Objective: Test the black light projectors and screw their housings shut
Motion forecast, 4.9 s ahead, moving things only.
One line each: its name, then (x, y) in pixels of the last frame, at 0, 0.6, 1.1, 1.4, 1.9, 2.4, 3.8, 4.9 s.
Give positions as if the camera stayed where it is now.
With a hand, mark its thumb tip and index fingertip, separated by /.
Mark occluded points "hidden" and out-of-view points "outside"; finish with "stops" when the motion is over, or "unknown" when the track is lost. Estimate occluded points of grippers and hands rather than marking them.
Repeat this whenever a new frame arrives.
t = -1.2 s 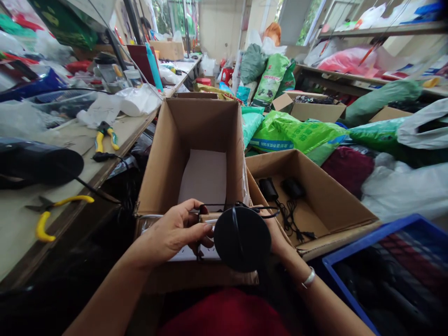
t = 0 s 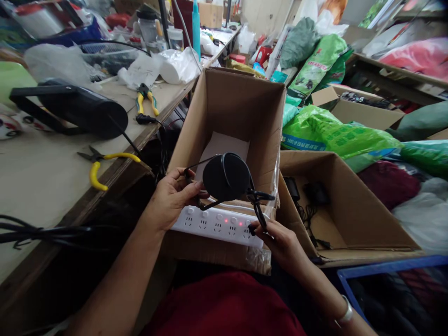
black light projector with cord: (226, 177) (222, 178) (222, 171) (220, 167) (223, 169) (245, 184) hidden hidden
left hand: (206, 183)/(194, 176) (208, 182)/(195, 175) (216, 174)/(205, 170) (214, 170)/(201, 165) (215, 171)/(202, 166) (230, 201)/(228, 191) unknown
right hand: (257, 233)/(254, 236) (254, 244)/(249, 256) (251, 244)/(247, 249) (250, 240)/(244, 237) (248, 240)/(244, 238) (246, 210)/(261, 182) unknown

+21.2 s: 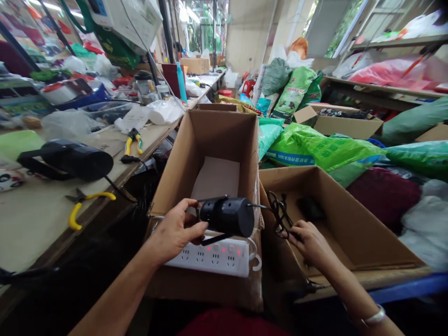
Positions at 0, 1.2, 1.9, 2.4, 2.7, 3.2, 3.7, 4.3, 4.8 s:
black light projector with cord: (227, 217) (206, 216) (209, 215) (208, 217) (208, 206) (198, 210) hidden hidden hidden
left hand: (210, 223)/(203, 209) (191, 228)/(186, 215) (192, 220)/(189, 210) (192, 221)/(188, 210) (200, 221)/(193, 211) (192, 236)/(194, 217) unknown
right hand: (284, 234)/(288, 241) (230, 260)/(229, 268) (230, 261)/(230, 269) (228, 261)/(227, 266) (238, 240)/(238, 240) (208, 226)/(220, 205) outside unknown

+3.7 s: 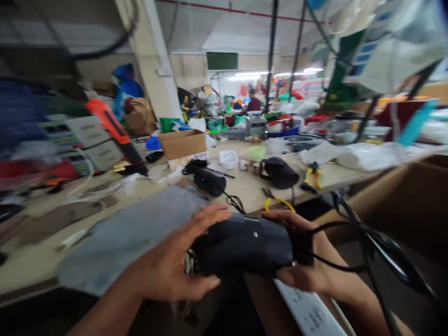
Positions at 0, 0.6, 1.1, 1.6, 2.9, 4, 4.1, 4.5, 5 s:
black light projector with cord: (244, 246) (130, 208) (133, 208) (138, 209) (139, 211) (114, 214) stops
orange electric screwdriver: (115, 133) (115, 133) (115, 133) (163, 146) (151, 118) (154, 162) (152, 161) (158, 164) (172, 136)
grey cloth: (130, 238) (130, 238) (130, 238) (130, 238) (130, 238) (130, 238) (119, 253) (123, 245) (125, 238)
left hand: (210, 277)/(223, 211) (124, 216)/(131, 201) (132, 220)/(129, 200) (133, 226)/(132, 203) (134, 230)/(132, 205) (85, 283)/(93, 282) (83, 282)/(95, 274) (100, 257)/(100, 267) (96, 268)/(95, 277)
right hand: (274, 268)/(262, 218) (170, 191)/(173, 184) (54, 154)/(99, 121) (111, 145)/(130, 133) (58, 119)/(77, 134) (35, 185)/(54, 185) (27, 189)/(46, 190) (40, 181)/(67, 186) (74, 137)/(89, 147)

